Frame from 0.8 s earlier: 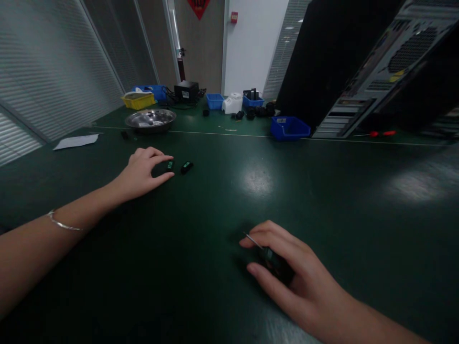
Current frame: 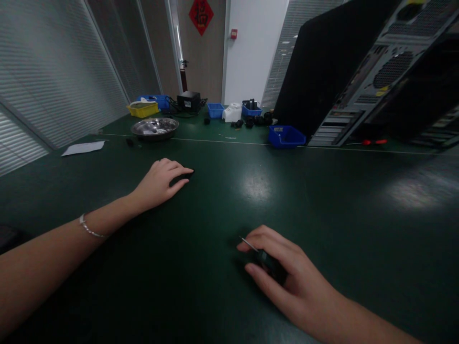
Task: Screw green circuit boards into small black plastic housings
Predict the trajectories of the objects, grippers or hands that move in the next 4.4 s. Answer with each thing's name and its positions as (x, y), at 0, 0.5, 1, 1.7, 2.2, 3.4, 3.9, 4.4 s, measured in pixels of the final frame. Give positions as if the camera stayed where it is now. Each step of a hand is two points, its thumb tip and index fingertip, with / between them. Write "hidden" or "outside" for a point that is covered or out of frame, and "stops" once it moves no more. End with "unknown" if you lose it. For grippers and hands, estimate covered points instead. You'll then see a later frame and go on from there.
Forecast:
green-handled screwdriver: (265, 258) (265, 243) (262, 241) (276, 246) (264, 249) (278, 263) (282, 279) hidden
black plastic housing: (186, 175) (206, 188) (203, 196) (233, 229) (235, 251) (233, 246) (237, 266) (235, 265)
small green circuit board: (189, 171) (189, 171) (189, 171) (238, 234) (244, 255) (245, 251) (244, 260) (236, 260)
left hand: (187, 181)/(192, 172) (201, 208)/(209, 212) (214, 205)/(218, 193) (232, 232)/(234, 236) (242, 271)/(246, 261) (235, 261)/(251, 244) (242, 262)/(247, 251) (242, 262)/(244, 253)
right hand: (252, 267)/(240, 255) (258, 254)/(244, 232) (256, 251)/(243, 241) (257, 250)/(256, 250) (251, 253)/(248, 256) (255, 258)/(250, 265) (260, 270)/(249, 276) (252, 278)/(239, 279)

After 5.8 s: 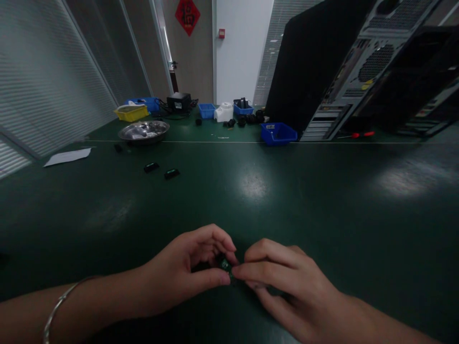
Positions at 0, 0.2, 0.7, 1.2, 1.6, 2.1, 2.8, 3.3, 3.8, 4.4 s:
green-handled screwdriver: (273, 290) (269, 292) (273, 284) (271, 266) (268, 281) (259, 265) (261, 249) (258, 237) (255, 242) (255, 243)
black plastic housing: (224, 264) (225, 263) (224, 264) (232, 262) (233, 276) (223, 258) (223, 257) (218, 236) stops
small green circuit board: (225, 264) (229, 265) (227, 267) (235, 264) (235, 279) (224, 263) (224, 256) (217, 234) stops
left hand: (232, 283)/(236, 258) (232, 283)/(233, 260) (228, 263)/(231, 256) (235, 266)/(236, 257) (236, 275)/(236, 256) (228, 257)/(230, 245) (215, 265)/(226, 253) (207, 237)/(213, 239) stops
right hand: (256, 280)/(230, 278) (254, 285)/(230, 288) (252, 280)/(235, 281) (247, 269)/(241, 270) (247, 286)/(225, 275) (250, 279)/(232, 249) (257, 260)/(238, 240) (257, 242)/(244, 234) (255, 247)/(239, 236) (255, 246)/(241, 241)

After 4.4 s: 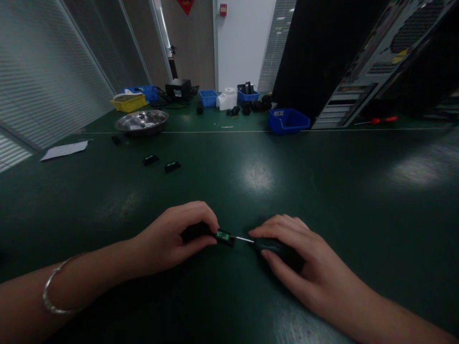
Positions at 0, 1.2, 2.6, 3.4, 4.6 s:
small green circuit board: (223, 235) (225, 239) (221, 240) (220, 240) (221, 247)
left hand: (211, 239)/(217, 237) (213, 250)/(220, 235) (214, 246)/(229, 235) (216, 246)/(222, 240) (216, 245)/(222, 246)
right hand: (266, 249)/(250, 243) (265, 250)/(249, 242) (268, 243)/(255, 234) (267, 253)/(255, 248) (265, 254)/(253, 251)

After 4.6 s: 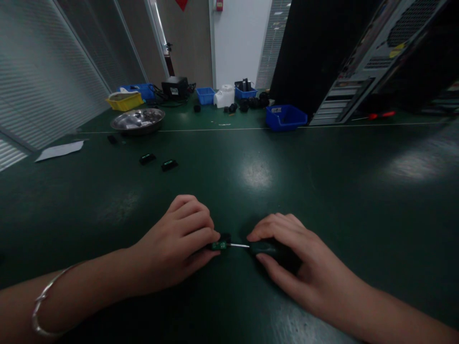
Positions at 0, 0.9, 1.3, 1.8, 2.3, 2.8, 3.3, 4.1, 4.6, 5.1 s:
green-handled screwdriver: (263, 248) (268, 242) (267, 243) (270, 235) (269, 237) (268, 238) (270, 242) (270, 244) (267, 242) (273, 265)
black plastic housing: (221, 240) (223, 245) (223, 245) (223, 245) (223, 245) (223, 245) (223, 245) (225, 243) (219, 247) (236, 280)
small green circuit board: (219, 246) (204, 236) hidden hidden hidden (209, 221) (226, 246) (223, 241) (222, 247) (238, 279)
left hand: (215, 244)/(220, 245) (200, 239)/(203, 235) (203, 229)/(207, 234) (205, 221)/(218, 222) (206, 236)/(225, 236) (198, 230)/(216, 233) (218, 248)/(229, 256) (218, 261)/(231, 255) (211, 255)/(221, 251) (231, 291)/(233, 284)
right hand: (263, 252)/(251, 249) (267, 249)/(252, 239) (266, 247)/(251, 237) (268, 239)/(254, 223) (267, 242)/(254, 234) (268, 243)/(255, 237) (269, 246)/(254, 239) (268, 248)/(253, 241) (269, 249)/(256, 244) (250, 279)/(247, 272)

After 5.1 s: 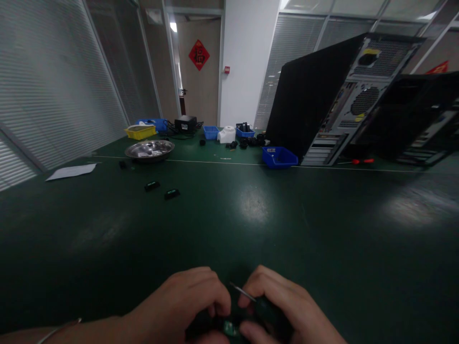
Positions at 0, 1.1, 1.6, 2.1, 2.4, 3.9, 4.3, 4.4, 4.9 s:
green-handled screwdriver: (265, 309) (268, 305) (270, 310) (275, 336) outside hidden (327, 300) outside hidden
black plastic housing: (228, 329) (217, 267) (194, 198) stops
small green circuit board: (230, 329) (217, 265) (195, 196) stops
left hand: (222, 340)/(225, 327) (207, 273)/(204, 280) (185, 210)/(195, 199) (171, 201)/(172, 192) (156, 214)/(157, 197) unknown
right hand: (242, 324)/(240, 316) (254, 314)/(240, 311) (252, 316)/(240, 312) outside/(242, 339) outside/(244, 329) unknown

